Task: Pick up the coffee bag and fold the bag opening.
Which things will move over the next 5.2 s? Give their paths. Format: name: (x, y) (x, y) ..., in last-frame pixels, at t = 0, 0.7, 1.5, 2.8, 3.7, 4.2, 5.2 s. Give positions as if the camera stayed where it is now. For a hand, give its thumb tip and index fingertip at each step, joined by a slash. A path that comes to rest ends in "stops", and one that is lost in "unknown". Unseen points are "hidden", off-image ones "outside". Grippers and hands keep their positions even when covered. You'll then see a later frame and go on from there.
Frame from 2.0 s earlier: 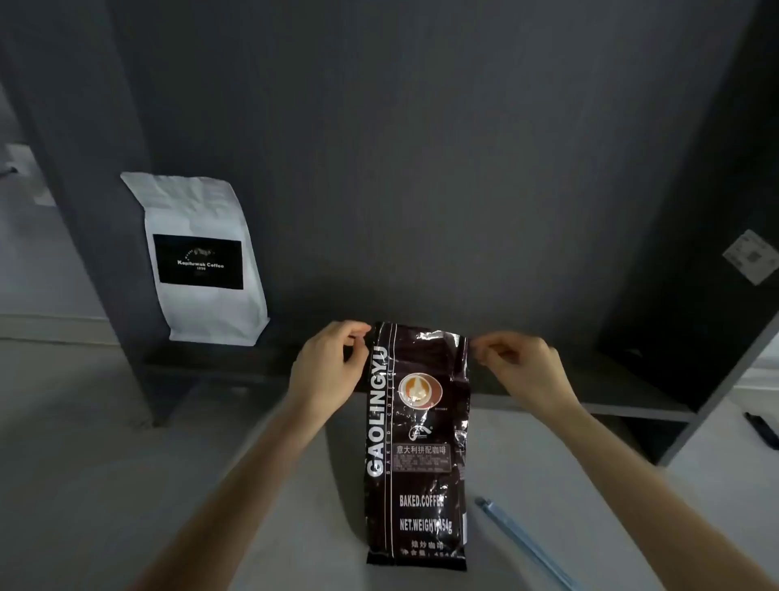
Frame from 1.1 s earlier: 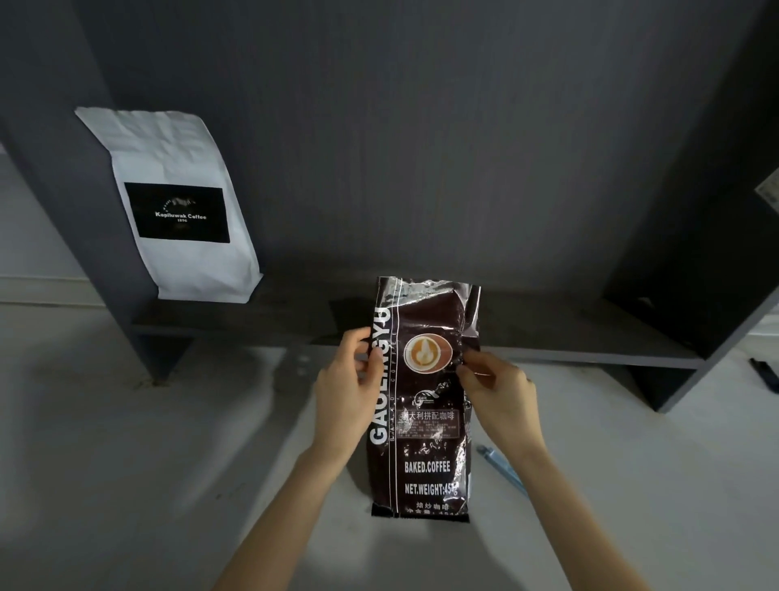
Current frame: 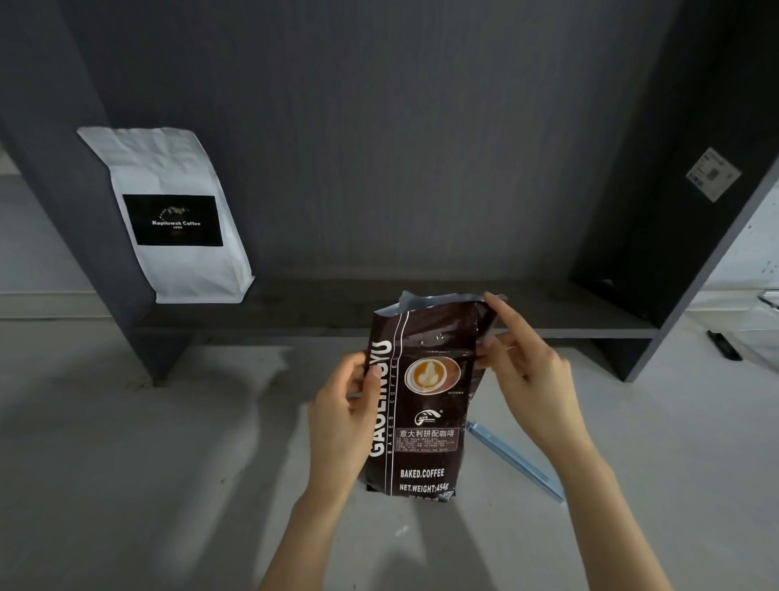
brown coffee bag: (421, 400) (427, 411) (423, 403) (420, 425) (414, 435) (414, 436) (407, 431)
left hand: (378, 364)/(382, 361) (376, 364)/(381, 356) (379, 368)/(385, 370) (370, 375)/(382, 370) (375, 398)/(383, 354) (373, 399)/(379, 385) (394, 390)/(380, 385)
right hand: (485, 335)/(487, 289) (502, 319)/(495, 328) (468, 360)/(486, 337) (474, 366)/(464, 360) (455, 397)/(459, 356) (453, 392)/(456, 381) (446, 394)/(452, 390)

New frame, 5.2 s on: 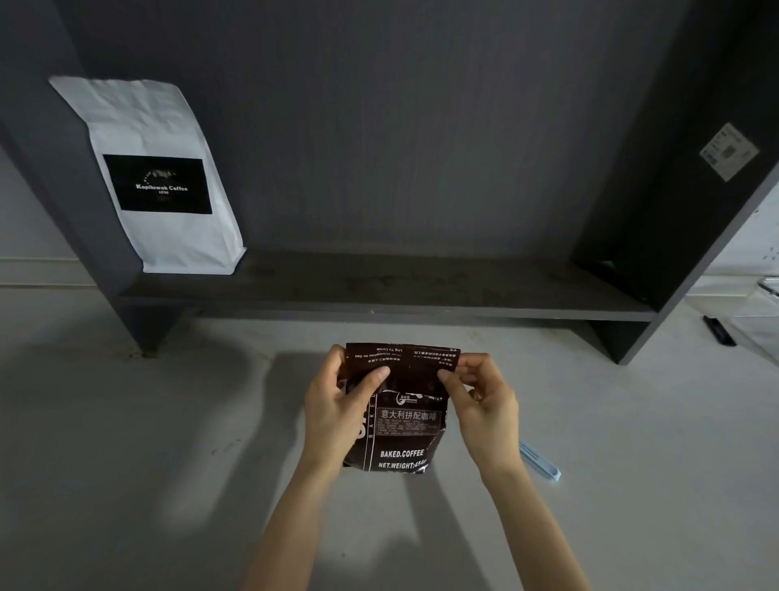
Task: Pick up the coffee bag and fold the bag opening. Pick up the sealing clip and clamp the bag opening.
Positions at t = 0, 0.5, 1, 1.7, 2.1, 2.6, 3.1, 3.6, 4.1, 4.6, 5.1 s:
light blue sealing clip: (533, 457) (511, 439) (498, 428) (498, 371) (467, 352) (444, 374) (444, 382) (428, 380) (438, 384) (457, 341) (424, 349)
left hand: (387, 367)/(373, 361) (387, 371)/(376, 354) (384, 366)/(381, 352) (387, 363)/(383, 352) (375, 353)/(379, 329) (387, 353)/(393, 340) (383, 343)/(396, 343) (374, 335)/(384, 335) (366, 333)/(377, 331) (372, 360)/(368, 315) (367, 373)/(350, 324)
right hand: (441, 372)/(446, 368) (455, 388)/(456, 374) (502, 443)/(499, 422) (500, 385)/(496, 364) (472, 367)/(465, 341) (460, 380)/(451, 348) (450, 385)/(443, 354) (444, 384)/(431, 360) (480, 397)/(474, 382) (531, 356)/(517, 346) (487, 355)/(477, 347)

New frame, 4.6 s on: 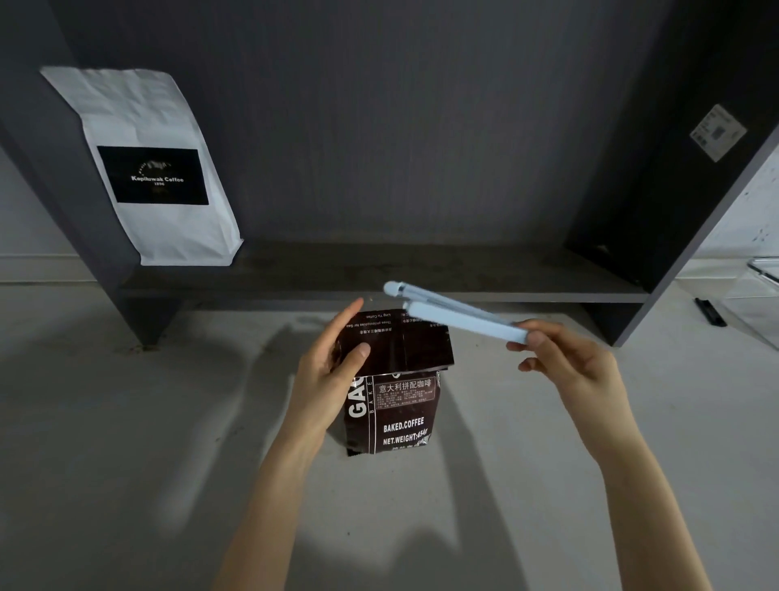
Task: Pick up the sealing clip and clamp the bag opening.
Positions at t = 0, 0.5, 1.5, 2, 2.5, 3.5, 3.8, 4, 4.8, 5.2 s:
light blue sealing clip: (456, 316) (427, 323) (386, 336) (386, 337) (389, 338) stops
left hand: (372, 343)/(368, 298) (368, 357)/(350, 309) (368, 357)/(368, 346) (369, 357)/(373, 346) (348, 338)/(341, 313) (356, 336)/(353, 313) (350, 336)/(345, 312) (347, 336)/(341, 311) (347, 337)/(345, 319) (346, 337)/(350, 327)
right hand: (528, 334)/(514, 325) (485, 335)/(475, 327) (440, 329)/(435, 315) (442, 331)/(440, 322) (444, 335)/(441, 325) (454, 334)/(447, 321) stops

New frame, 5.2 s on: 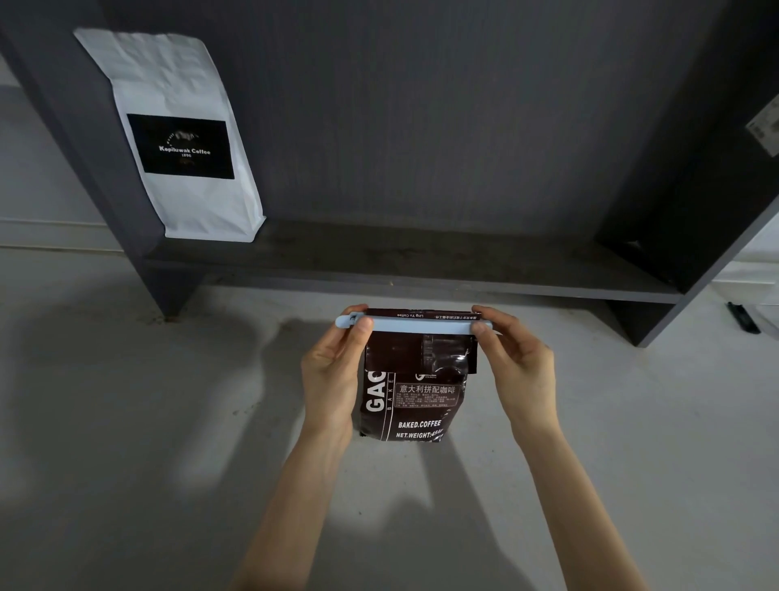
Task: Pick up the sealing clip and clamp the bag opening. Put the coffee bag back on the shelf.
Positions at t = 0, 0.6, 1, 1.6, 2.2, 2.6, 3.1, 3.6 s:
brown coffee bag: (414, 377) (414, 376) (413, 368) (409, 361) (357, 255) (308, 152) (303, 177) (303, 178)
light blue sealing clip: (415, 324) (416, 324) (410, 309) (405, 298) (349, 181) (299, 74) (296, 114) (297, 115)
left hand: (369, 320)/(373, 310) (371, 318)/(366, 296) (381, 368)/(376, 332) (376, 390)/(380, 363) (322, 281)/(325, 254) (271, 169)/(266, 150) (270, 193)/(273, 186) (271, 193)/(271, 189)
right hand: (477, 324)/(472, 311) (476, 324)/(476, 302) (451, 364)/(459, 331) (438, 384)/(440, 357) (393, 274)/(395, 252) (337, 168)/(348, 155) (327, 191)/(339, 178) (327, 196)/(339, 179)

